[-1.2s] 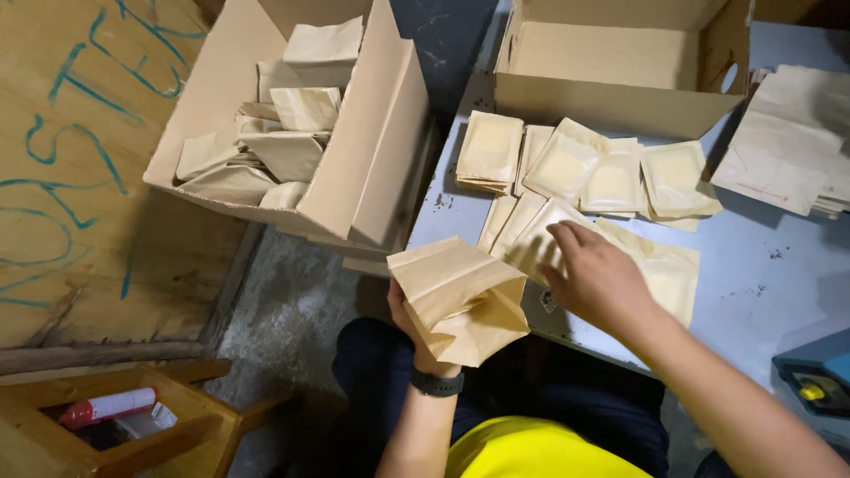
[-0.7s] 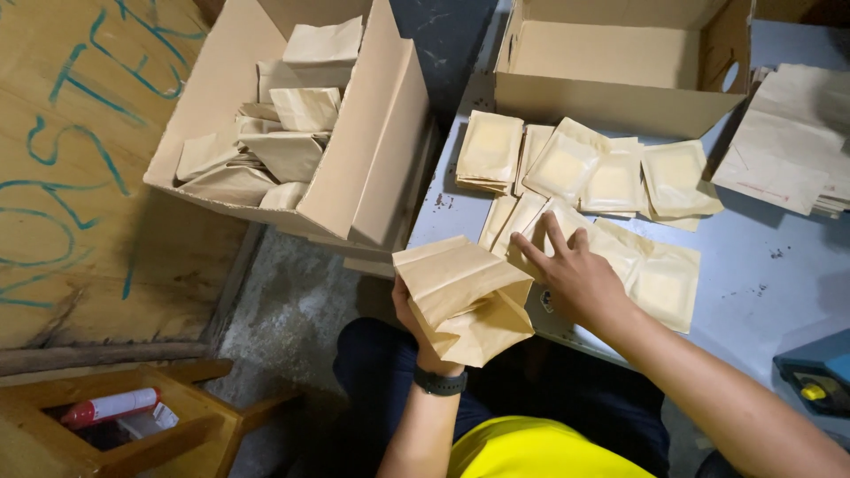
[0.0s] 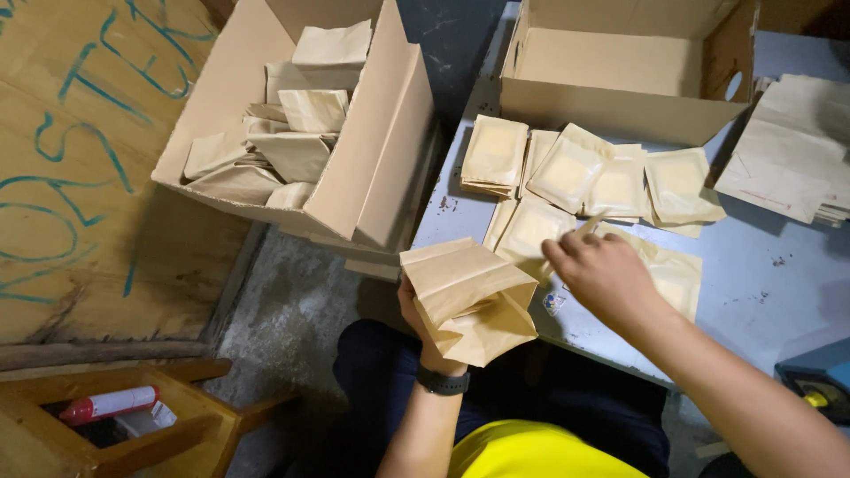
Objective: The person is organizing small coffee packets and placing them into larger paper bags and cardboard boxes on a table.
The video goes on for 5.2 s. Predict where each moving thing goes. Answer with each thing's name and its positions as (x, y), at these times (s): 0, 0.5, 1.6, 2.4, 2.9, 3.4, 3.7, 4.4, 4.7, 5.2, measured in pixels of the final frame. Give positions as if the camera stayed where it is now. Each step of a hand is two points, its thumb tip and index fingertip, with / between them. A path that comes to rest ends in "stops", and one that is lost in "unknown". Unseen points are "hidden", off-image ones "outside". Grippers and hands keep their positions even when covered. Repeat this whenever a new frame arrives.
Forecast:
brown paper bag: (469, 300) (471, 294) (489, 294) (519, 306) (520, 309) (554, 327) (594, 333) (612, 327) (611, 322) (637, 314)
small tan coffee packet: (571, 242) (618, 358) hidden hidden hidden hidden hidden hidden hidden hidden
left hand: (409, 269)/(441, 251) (411, 271)/(442, 250) (437, 281)/(480, 261) (464, 269)/(491, 253) (463, 287)/(502, 264) (474, 292)/(506, 277) (516, 291)/(574, 275) (543, 277)/(608, 268) (543, 273)/(600, 266) (558, 280)/(617, 270)
right hand: (567, 258)/(556, 253) (662, 354)/(696, 377) (535, 330)/(530, 323) (542, 332)/(516, 318) (539, 327)/(498, 300) (659, 368)/(649, 336) (641, 361)/(630, 314) (645, 351)/(654, 305) (634, 354)/(651, 300) (660, 358)/(666, 313)

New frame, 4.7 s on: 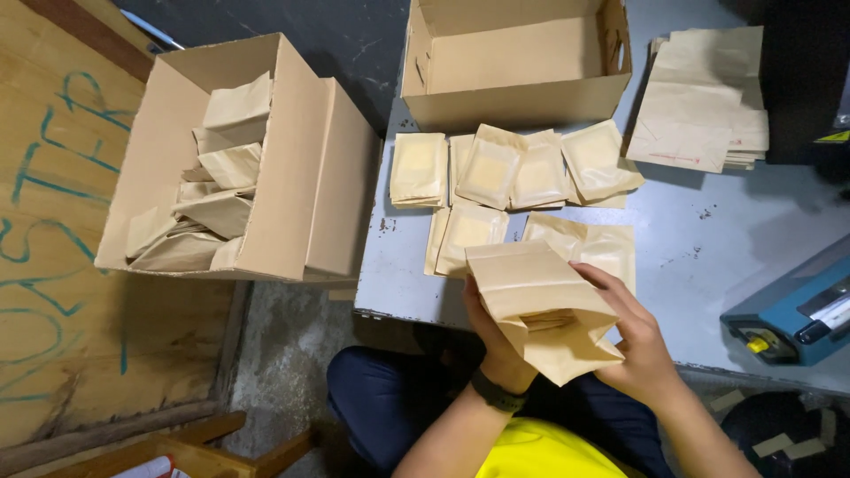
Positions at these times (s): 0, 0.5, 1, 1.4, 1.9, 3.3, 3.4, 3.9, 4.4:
brown paper bag: (542, 308) (563, 296) (559, 284) (565, 286) (558, 258) (394, 275) (303, 261) (182, 71) (212, 82)
left hand: (474, 274)/(528, 255) (489, 277)/(545, 255) (530, 313)/(495, 270) (530, 287)/(515, 300) (518, 276)/(520, 273) (314, 304)/(327, 281) (247, 284)/(254, 265) (152, 65)/(162, 62) (179, 74)/(200, 64)
right hand: (565, 336)/(570, 280) (582, 337)/(583, 290) (582, 293)/(582, 287) (578, 294)/(590, 293) (583, 299)/(600, 268) (430, 299)/(429, 223) (397, 278)/(394, 216) (290, 266)/(279, 239) (321, 212)/(310, 190)

